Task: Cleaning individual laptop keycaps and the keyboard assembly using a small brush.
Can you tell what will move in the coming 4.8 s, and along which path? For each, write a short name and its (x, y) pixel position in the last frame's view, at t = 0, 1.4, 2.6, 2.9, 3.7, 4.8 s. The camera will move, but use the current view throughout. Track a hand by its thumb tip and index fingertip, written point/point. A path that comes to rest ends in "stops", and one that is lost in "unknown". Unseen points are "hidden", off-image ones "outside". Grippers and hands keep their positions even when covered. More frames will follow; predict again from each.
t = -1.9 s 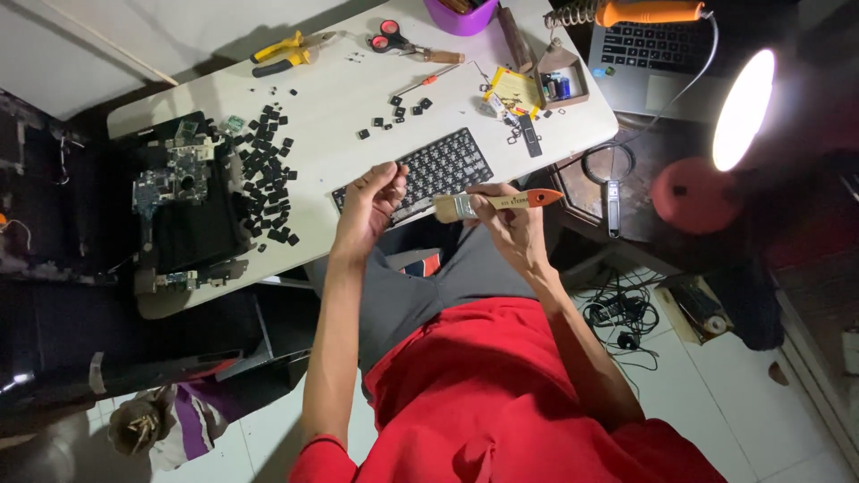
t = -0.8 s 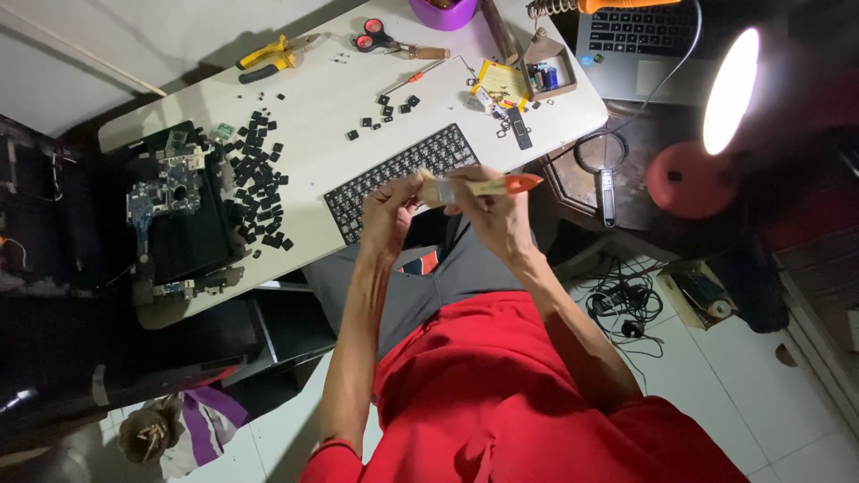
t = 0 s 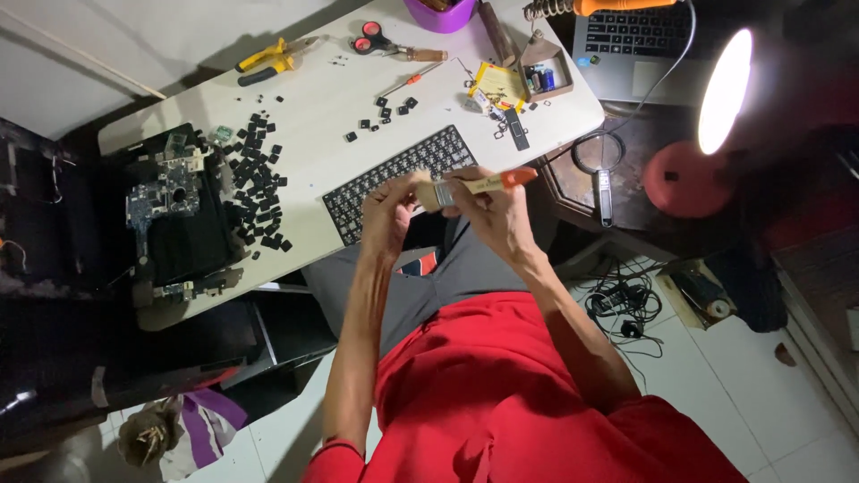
wooden paintbrush with orange tip: (472, 186) (490, 180) (474, 182) (478, 186) (484, 195) (489, 198)
tiny black key piece: (415, 184) (414, 173) (414, 182) (413, 182) (367, 138) (359, 145)
left hand: (413, 181)/(415, 182) (423, 179)/(410, 163) (411, 178)/(417, 176) (405, 178)/(414, 177) (366, 141)/(366, 136) (349, 138)/(350, 134)
right hand: (450, 185)/(442, 177) (471, 174)/(458, 175) (455, 179)/(445, 177) (452, 181)/(445, 175) (461, 193)/(451, 188) (471, 195)/(459, 191)

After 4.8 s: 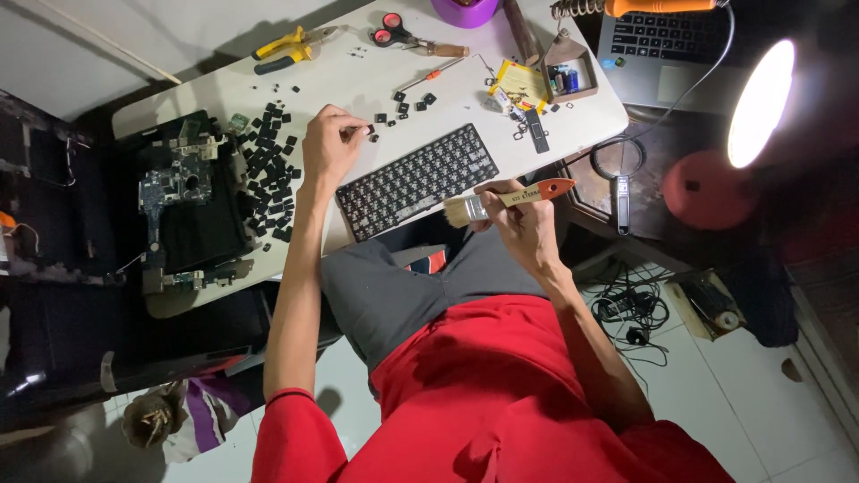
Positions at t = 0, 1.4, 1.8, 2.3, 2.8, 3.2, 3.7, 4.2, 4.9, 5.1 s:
wooden paintbrush with orange tip: (506, 200) (499, 191) (499, 191) (500, 191) (507, 191) (487, 193) (488, 194) (486, 192) (474, 171) (480, 172)
tiny black key piece: (369, 127) (423, 170) (430, 179) (429, 182) (432, 185) (431, 185) (432, 182) (432, 179) (443, 183) (444, 183)
left hand: (363, 130)/(365, 125) (411, 169)/(412, 174) (418, 180)/(419, 180) (415, 182)/(420, 180) (424, 184)/(428, 182) (422, 183)/(428, 185) (424, 182)/(430, 185) (423, 183)/(429, 185) (433, 186)/(434, 192) (432, 184)/(435, 190)
right hand: (488, 196)/(476, 190) (472, 187)/(464, 178) (479, 190)/(471, 181) (479, 187)/(473, 179) (473, 187)/(466, 173) (467, 190)/(458, 177) (469, 193)/(461, 181) (466, 193)/(456, 180) (459, 187)/(452, 187) (452, 188)/(450, 192)

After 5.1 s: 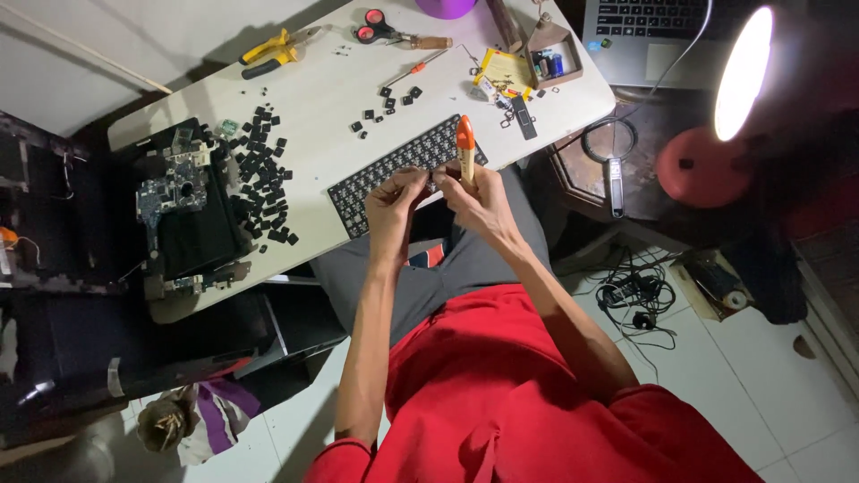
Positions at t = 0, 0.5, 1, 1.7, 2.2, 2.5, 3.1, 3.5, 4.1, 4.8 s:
wooden paintbrush with orange tip: (467, 161) (465, 177) (481, 164) (486, 174) (487, 180) (479, 182) (471, 184) (494, 194) (497, 204) (484, 209)
tiny black key piece: (432, 174) (430, 175) (418, 178) (420, 184) (417, 182) (416, 181) (417, 186) (378, 130) stops
left hand: (420, 176)/(424, 182) (427, 181)/(428, 173) (410, 178)/(414, 177) (416, 183)/(418, 181) (417, 179)/(418, 182) (417, 181)/(417, 191) (417, 179)/(417, 191) (380, 135)/(376, 133) (363, 130)/(369, 122) (333, 139)/(337, 131)
right hand: (440, 179)/(438, 183) (436, 178)/(440, 188) (466, 158)/(449, 161) (462, 165)/(452, 173) (455, 171)/(448, 174) (458, 173)/(449, 173) (452, 173)/(447, 179) (479, 189)/(469, 196) (483, 196)/(474, 207) (475, 201)/(466, 211)

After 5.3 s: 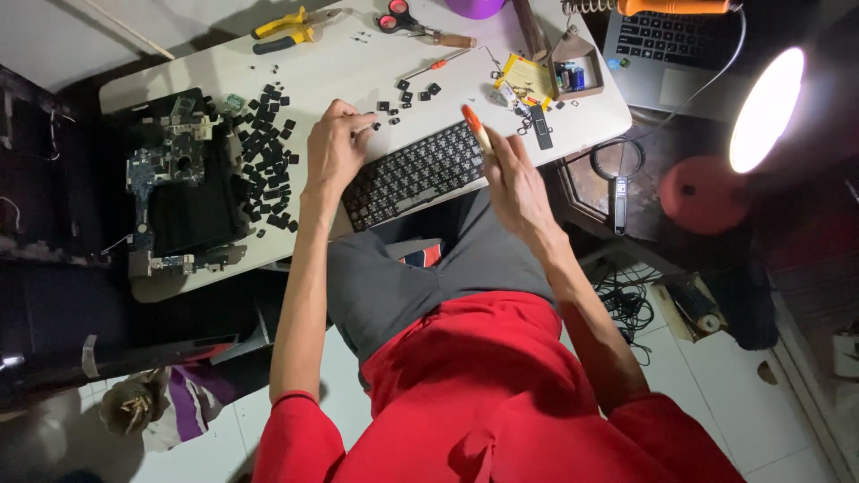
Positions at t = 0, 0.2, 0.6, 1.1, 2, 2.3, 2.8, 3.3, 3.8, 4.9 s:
black laptop keyboard assembly: (416, 174) (416, 174) (416, 174) (416, 174) (409, 174) (406, 171) (396, 168) (397, 164) (429, 185) (451, 192)
tiny black key piece: (376, 126) (375, 125) (375, 125) (401, 144) (423, 134) (441, 114) (441, 108) (443, 142) (465, 157) (446, 143)
left hand: (368, 131)/(375, 121) (372, 129)/(377, 129) (375, 126)/(378, 121) (398, 148)/(401, 141) (393, 211)/(338, 168) (393, 214)/(338, 172) (373, 199)/(314, 152) (346, 151)/(315, 147) (399, 163)/(393, 140) (412, 166)/(416, 139)
right hand: (489, 152)/(482, 129) (482, 133)/(480, 105) (464, 122)/(460, 101) (409, 144)/(409, 151) (425, 131)/(424, 131) (444, 119)/(445, 116) (443, 115)/(447, 110) (449, 146)/(448, 140) (464, 162)/(467, 160) (445, 145)/(446, 140)

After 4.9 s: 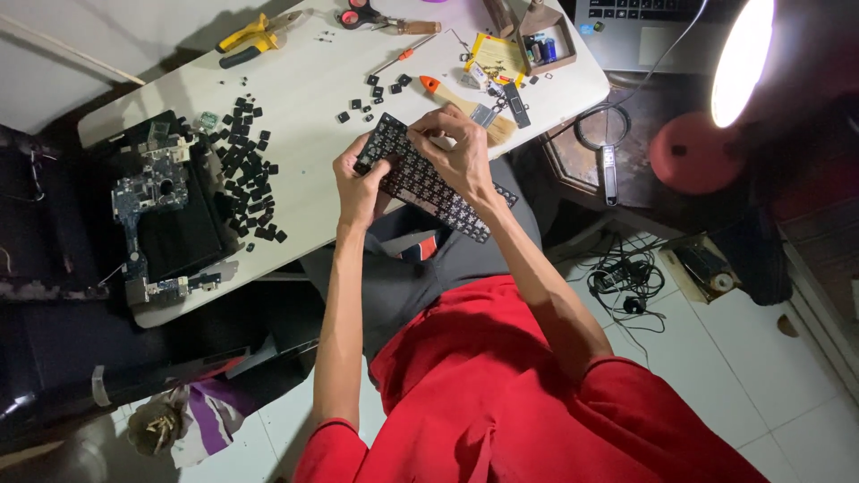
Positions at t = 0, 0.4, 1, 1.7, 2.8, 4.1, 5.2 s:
left hand: (385, 159)/(384, 130) (390, 164)/(388, 130) (391, 148)/(392, 134) (384, 154)/(386, 147) (405, 138)/(397, 149) stops

